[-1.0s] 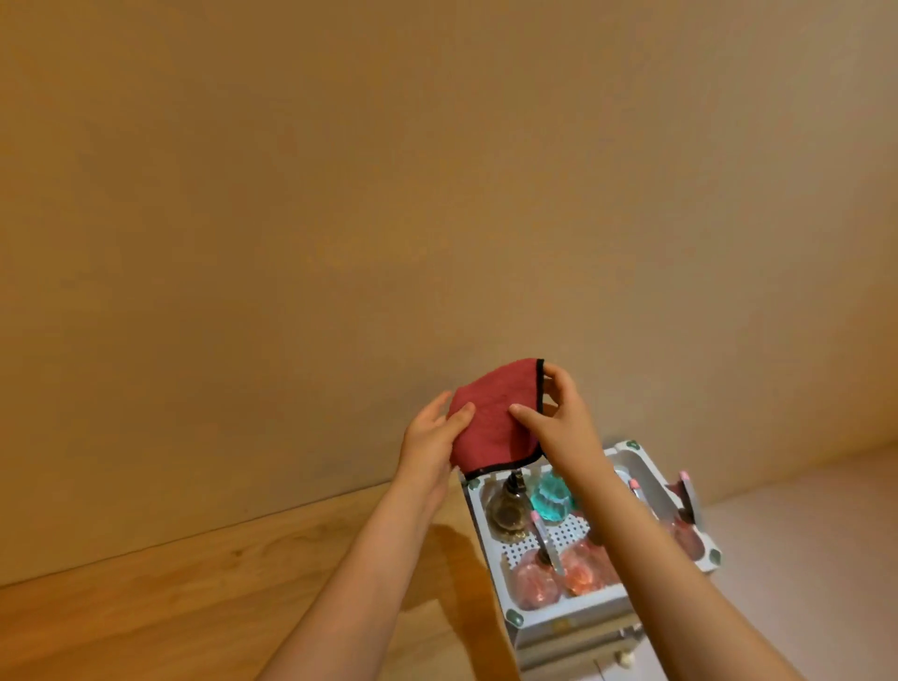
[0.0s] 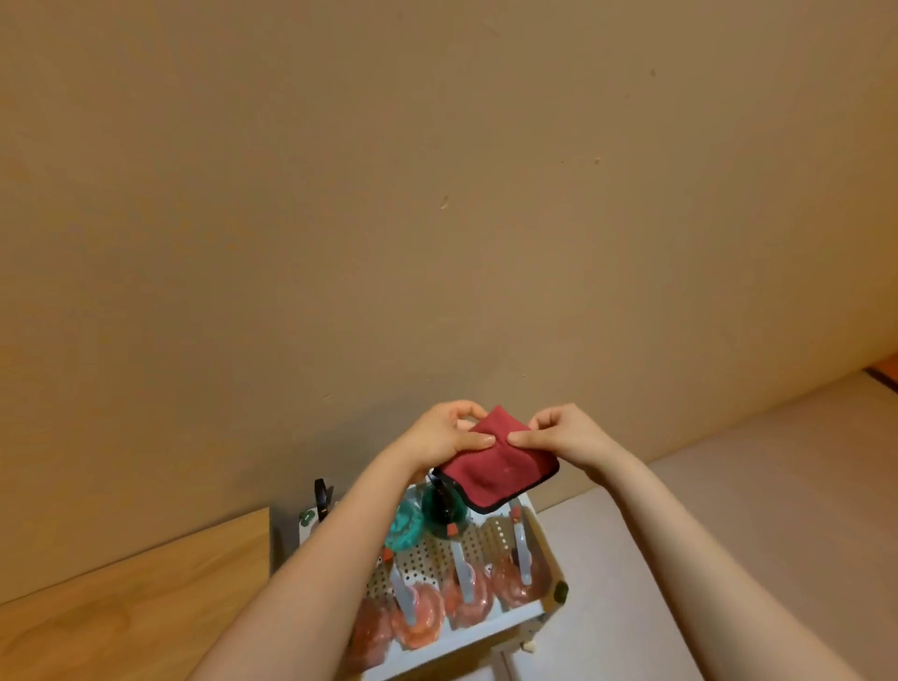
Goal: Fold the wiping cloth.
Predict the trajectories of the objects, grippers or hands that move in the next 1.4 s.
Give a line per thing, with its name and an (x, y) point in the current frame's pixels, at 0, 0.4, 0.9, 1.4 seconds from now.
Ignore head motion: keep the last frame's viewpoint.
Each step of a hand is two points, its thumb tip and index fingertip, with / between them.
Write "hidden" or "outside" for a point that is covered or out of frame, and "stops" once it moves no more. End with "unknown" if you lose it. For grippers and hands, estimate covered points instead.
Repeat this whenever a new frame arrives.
red wiping cloth with black trim: (498, 462) (525, 469) (522, 494) (512, 498)
left hand: (493, 441)/(493, 424) (500, 465)/(498, 461) (497, 474)/(491, 481) (501, 475)/(499, 481)
right hand: (503, 438)/(527, 443) (533, 443)/(542, 446) (541, 482)/(539, 480) (521, 480)/(511, 487)

